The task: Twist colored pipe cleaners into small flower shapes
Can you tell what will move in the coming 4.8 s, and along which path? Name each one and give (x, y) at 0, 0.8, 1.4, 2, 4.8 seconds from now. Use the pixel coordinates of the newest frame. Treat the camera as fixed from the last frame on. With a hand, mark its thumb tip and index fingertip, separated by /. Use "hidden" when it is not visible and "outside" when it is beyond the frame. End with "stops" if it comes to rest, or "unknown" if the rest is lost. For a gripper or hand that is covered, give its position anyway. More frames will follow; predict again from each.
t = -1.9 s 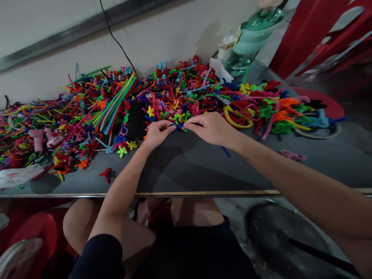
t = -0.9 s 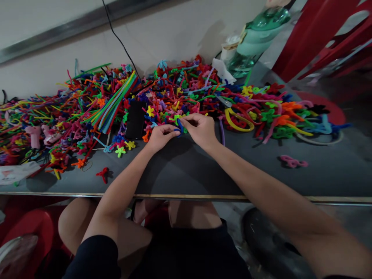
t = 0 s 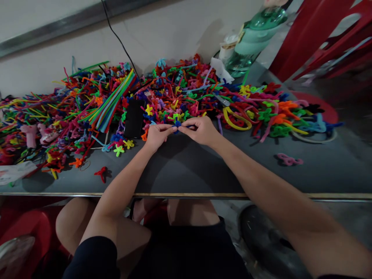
blue pipe cleaner flower: (177, 126) (179, 139) (172, 131) (177, 129) (177, 122)
left hand: (176, 125)/(175, 126) (175, 133)/(179, 133) (173, 128)/(170, 135) (176, 129)/(173, 129) (174, 101)/(166, 102)
right hand: (177, 129)/(180, 131) (179, 138)/(179, 141) (177, 132)/(174, 132) (178, 130)/(176, 130) (179, 121)/(178, 123)

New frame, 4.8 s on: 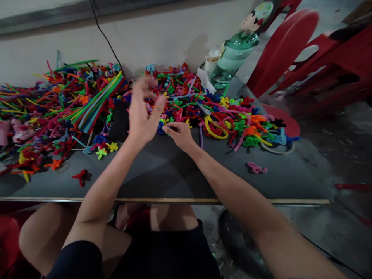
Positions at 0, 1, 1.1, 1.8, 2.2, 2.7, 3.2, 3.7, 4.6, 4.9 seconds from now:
blue pipe cleaner flower: (162, 128) (158, 123) (158, 122) (163, 130) (161, 123) (161, 122) (163, 132) (168, 134) (159, 132) (162, 132)
left hand: (157, 108)/(151, 108) (158, 124)/(157, 126) (157, 124)/(156, 126) (165, 131)/(163, 130) (164, 124)/(159, 130) (163, 123)/(159, 131) (158, 129)/(163, 128) (158, 134)/(165, 134) (159, 127)/(156, 136) (158, 133)/(159, 132)
right hand: (163, 127)/(162, 129) (168, 124)/(163, 122) (170, 123)/(164, 121) (163, 127)/(163, 128) (164, 128)/(162, 128) (163, 128)/(162, 128) (163, 132)/(167, 136) (166, 136)/(169, 138) (162, 132)/(160, 133) (163, 133)/(162, 133)

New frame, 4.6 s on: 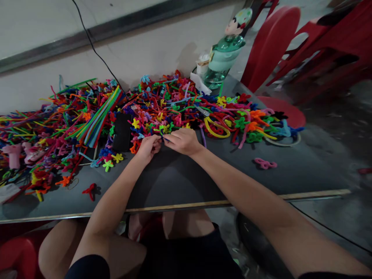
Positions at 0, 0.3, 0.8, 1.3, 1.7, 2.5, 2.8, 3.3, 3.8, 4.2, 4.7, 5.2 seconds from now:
blue pipe cleaner flower: (162, 139) (164, 138) (166, 139) (162, 135) (161, 133) (162, 135) (161, 134) (165, 141) (171, 147) (164, 143) (163, 137) (165, 138)
left hand: (161, 134)/(159, 143) (161, 140)/(162, 139) (162, 136)/(160, 140) (163, 135)/(161, 134) (158, 133)/(157, 137) (161, 132)/(157, 143) (160, 131)/(159, 141) (159, 136)/(165, 134) (163, 145)/(168, 146) (162, 144)/(162, 145) (161, 135)/(161, 141) (163, 140)/(161, 145)
right hand: (164, 139)/(163, 139) (166, 140)/(164, 140) (165, 139)/(164, 139) (163, 136)/(161, 136) (172, 128)/(167, 126) (166, 136)/(160, 137) (163, 138)/(159, 136) (165, 141)/(169, 143) (168, 145)/(173, 148) (163, 143)/(170, 144) (165, 137)/(166, 138) (165, 140)/(169, 142)

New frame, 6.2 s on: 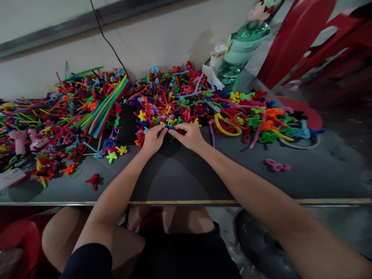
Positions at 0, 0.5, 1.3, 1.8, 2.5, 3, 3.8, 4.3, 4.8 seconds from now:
blue pipe cleaner flower: (168, 129) (168, 128) (171, 145) (171, 146) (167, 125) (168, 124) (164, 126) (166, 127) (167, 131)
left hand: (166, 128)/(168, 128) (167, 123)/(165, 132) (167, 121)/(189, 150) (174, 125)/(179, 151) unknown
right hand: (169, 130)/(172, 134) (174, 127)/(175, 133) (170, 141)/(169, 142) (172, 139)/(171, 141) (165, 134)/(168, 133) (171, 127)/(172, 133) (168, 132)/(168, 128) (169, 130)/(169, 133) (171, 131)/(169, 134)

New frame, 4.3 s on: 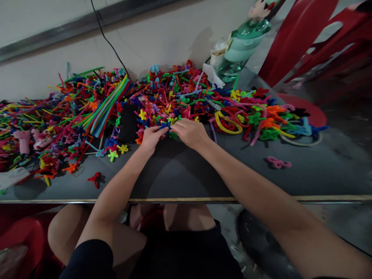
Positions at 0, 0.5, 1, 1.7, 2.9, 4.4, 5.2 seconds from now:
blue pipe cleaner flower: (166, 126) (168, 130) (171, 130) (172, 131) (170, 131) (172, 135) (171, 130)
left hand: (170, 128)/(166, 132) (170, 128)/(167, 131) (171, 128)/(171, 132) (173, 128)/(171, 133) (171, 128)/(168, 119) (174, 131)/(173, 134) (172, 127)/(171, 129)

